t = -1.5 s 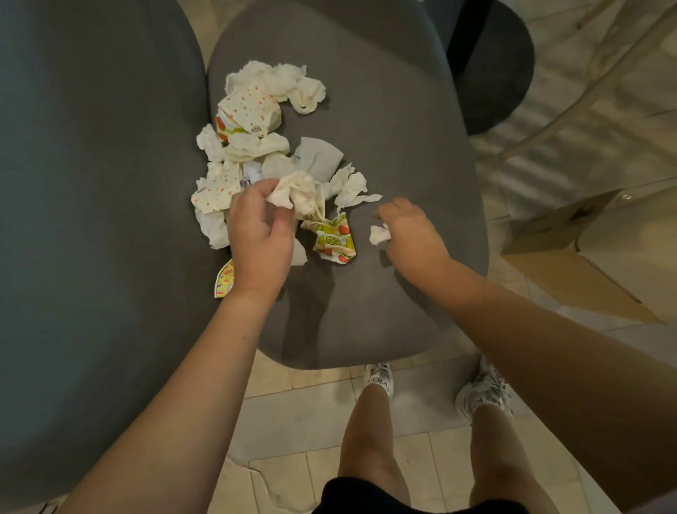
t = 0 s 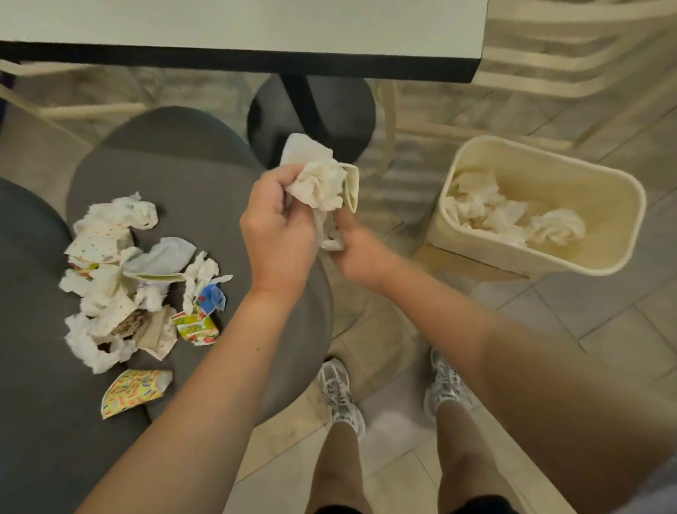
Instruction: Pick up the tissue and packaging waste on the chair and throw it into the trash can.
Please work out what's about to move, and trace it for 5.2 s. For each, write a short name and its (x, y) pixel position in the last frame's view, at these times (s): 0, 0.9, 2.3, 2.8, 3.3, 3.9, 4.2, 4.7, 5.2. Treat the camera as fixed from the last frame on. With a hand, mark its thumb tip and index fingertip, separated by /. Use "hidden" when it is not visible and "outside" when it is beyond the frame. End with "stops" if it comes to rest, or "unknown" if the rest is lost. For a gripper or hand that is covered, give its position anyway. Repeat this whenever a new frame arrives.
bunch of tissue and flattened cup: (320, 180) (508, 122) (489, 198) (489, 198) (489, 198) (489, 198) (489, 198) hidden hidden
long white tissue strip: (330, 235) (596, 143) (518, 207) (518, 207) (518, 207) (518, 207) (518, 207) hidden hidden
crushed fruit-print paper cup: (196, 326) (196, 326) (196, 326) (196, 326) (207, 333) (224, 300) (308, 243) (509, 190) (487, 218)
small blue wrapper: (210, 299) (210, 299) (210, 299) (210, 299) hidden hidden hidden hidden (517, 227)
left hand: (310, 190)/(309, 169) (511, 127)/(516, 106) (290, 291)/(296, 264) (211, 354)/(193, 317) (215, 348)/(206, 326) (232, 332)/(226, 305) (318, 281)/(317, 250) (521, 222)/(527, 195) (491, 230)/(486, 234)
right hand: (322, 247)/(314, 202) (591, 139)/(594, 142) (333, 267)/(332, 239) (218, 329)/(198, 291) (223, 328)/(204, 314) (278, 306)/(257, 287) (367, 264)/(350, 242) (537, 216)/(524, 214) (508, 244)/(502, 244)

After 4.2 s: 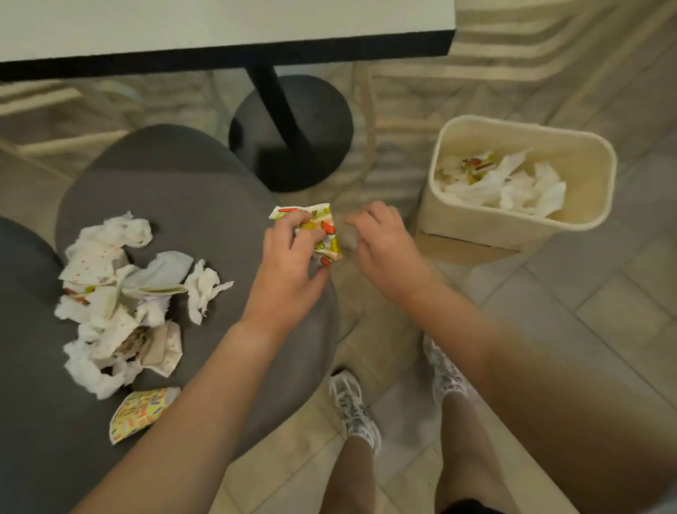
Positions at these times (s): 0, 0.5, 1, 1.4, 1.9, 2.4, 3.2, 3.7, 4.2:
crushed fruit-print paper cup: (312, 228) (494, 161) (476, 196) (487, 196) (473, 188) stops
small blue wrapper: hidden hidden (510, 197) (516, 195) (523, 191) stops
flattened yellow patterned cup: (141, 412) (141, 412) (141, 412) (141, 412) (141, 412) (141, 412) (151, 392) (140, 383) (214, 309)
crumpled brown napkin: (146, 343) (146, 343) (146, 343) (146, 343) (146, 343) (146, 343) (152, 335) (168, 340) (238, 276)
left hand: (326, 263)/(322, 232) (509, 188)/(511, 163) (482, 205)/(476, 211) (482, 186)/(487, 191) (372, 224)/(374, 188) (187, 373)/(175, 338) (154, 399)/(151, 374) (145, 389)/(132, 365) (225, 331)/(204, 295)
right hand: (370, 242)/(352, 224) (523, 181)/(510, 183) (499, 217)/(492, 220) (513, 202)/(505, 207) (393, 201)/(391, 162) (201, 344)/(190, 311) (171, 356)/(157, 343) (165, 326)/(148, 320) (229, 283)/(231, 268)

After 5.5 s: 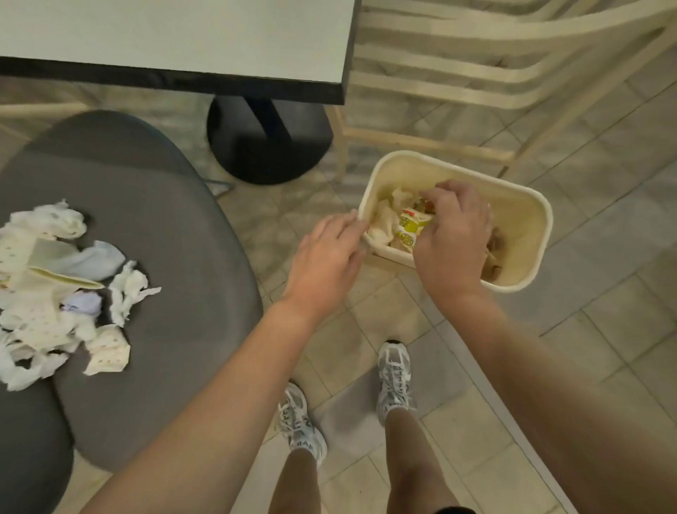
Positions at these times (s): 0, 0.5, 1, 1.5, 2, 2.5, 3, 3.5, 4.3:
flattened polka-dot paper cup: (108, 351) (108, 351) (108, 351) (123, 358) (146, 372) (176, 310) (372, 250) (482, 244) (426, 219)
twisted white tissue: (129, 290) (129, 290) (129, 290) (144, 310) (170, 328) (214, 289) (395, 220) (427, 226) (472, 234)
left hand: (359, 249)/(364, 217) (199, 310)/(199, 278) (114, 353)/(92, 320) (133, 355)/(121, 335) (140, 362)/(132, 350) (163, 305)/(145, 290) (377, 239)/(362, 215) (511, 231)/(515, 212) (447, 228)/(452, 226)
right hand: (438, 228)/(424, 198) (250, 280)/(242, 256) (125, 307)/(113, 285) (152, 308)/(145, 302) (177, 322)/(171, 312) (230, 294)/(217, 285) (389, 235)/(395, 212) (473, 241)/(478, 225) (505, 251)/(489, 234)

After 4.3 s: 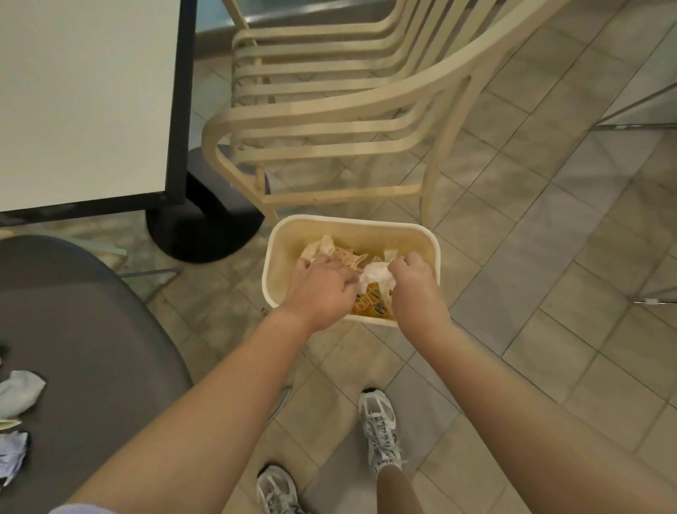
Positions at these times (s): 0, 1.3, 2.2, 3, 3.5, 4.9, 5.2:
twisted white tissue: (378, 276) hidden hidden (343, 307) stops
crumpled lavender-white receipt: (11, 454) (11, 454) (17, 444) outside (39, 428) (315, 285) (301, 279)
flattened cream paper cup: outside outside outside outside (66, 409) (375, 270) (377, 269)
flat grayish-white tissue: (19, 392) (19, 392) (37, 376) (45, 432) stops
left hand: (349, 276)/(359, 272) (9, 469)/outside (2, 463)/(7, 440) outside (38, 446)/(23, 416) (311, 277)/(315, 274) (273, 269)/(286, 256)
right hand: (408, 285)/(393, 272) (11, 435)/(11, 396) outside (34, 430)/(33, 428) (100, 398)/(105, 396) (390, 296)/(385, 285) (327, 274)/(321, 272)

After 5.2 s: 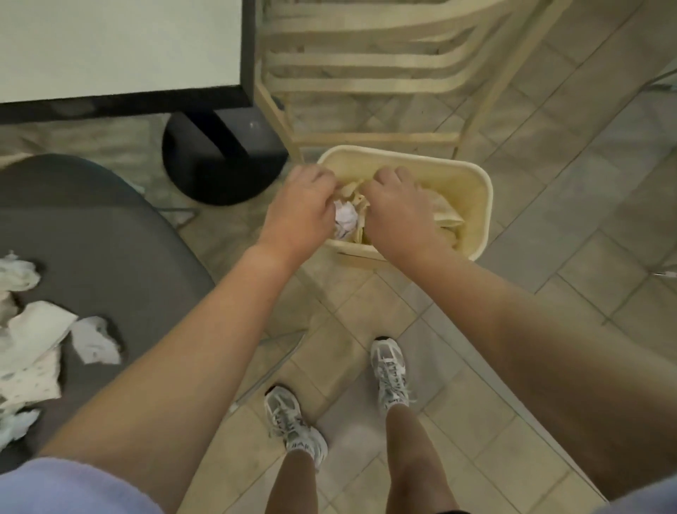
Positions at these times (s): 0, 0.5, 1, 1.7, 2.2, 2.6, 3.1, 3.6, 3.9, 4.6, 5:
flat grayish-white tissue: (95, 340) (95, 340) (95, 340) (108, 340) (126, 323) (227, 268) (420, 217) (425, 216) stops
flattened white paper cup: (40, 329) (40, 329) (40, 329) (78, 315) (98, 304) (197, 253) (363, 197) (376, 204) stops
large crumpled white tissue: (15, 426) (15, 426) (15, 426) (15, 426) (15, 426) (15, 426) (15, 426) (15, 426) (15, 426) (15, 426) outside
left hand: (324, 196)/(336, 185) (147, 295)/(143, 267) (59, 376)/(46, 350) (77, 344)/(51, 311) (93, 339)/(65, 298) (202, 285)/(175, 240) (370, 226)/(352, 177) (347, 216)/(333, 187) (272, 249)/(261, 220) (64, 367)/(50, 351) (28, 423)/outside
right hand: (380, 204)/(371, 204) (176, 274)/(176, 254) (62, 357)/(49, 327) (118, 338)/(112, 335) (132, 322)/(118, 307) (238, 267)/(227, 261) (438, 221)/(426, 218) (419, 216)/(401, 215) (311, 239)/(304, 239) (78, 346)/(66, 339) (57, 379)/outside

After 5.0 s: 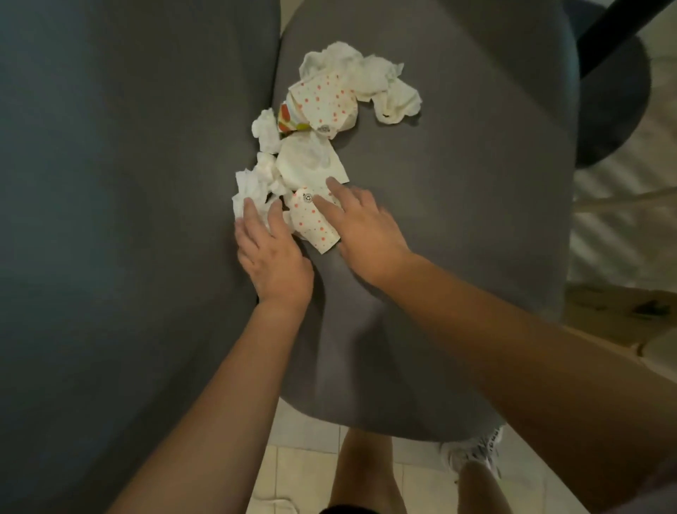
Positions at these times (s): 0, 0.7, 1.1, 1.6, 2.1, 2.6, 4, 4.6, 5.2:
large crumpled white tissue: (252, 196) (299, 235) (338, 235) (487, 254) outside outside outside stops
flattened polka-dot cup with logo: (313, 220) (342, 250) (395, 268) (563, 320) outside outside outside stops
flattened off-white paper cup: (311, 161) (311, 161) (311, 161) (311, 161) (311, 161) (311, 161) (311, 161) (311, 161) (324, 167)
small torn tissue strip: hidden (299, 205) (316, 209) (345, 228) (345, 228) (345, 228) (345, 228) (345, 228) (368, 211)
left hand: (291, 256)/(274, 205) (304, 255)/(303, 245) (336, 267)/(334, 262) (489, 303)/(491, 294) outside outside (517, 314)/(539, 274) (317, 204)/(331, 153) (313, 193)/(323, 171)
right hand: (348, 244)/(317, 190) (362, 256)/(332, 220) (429, 278)/(410, 257) (591, 333)/(565, 296) outside outside (588, 327)/(590, 276) (362, 241)/(336, 205) (382, 249)/(362, 214)

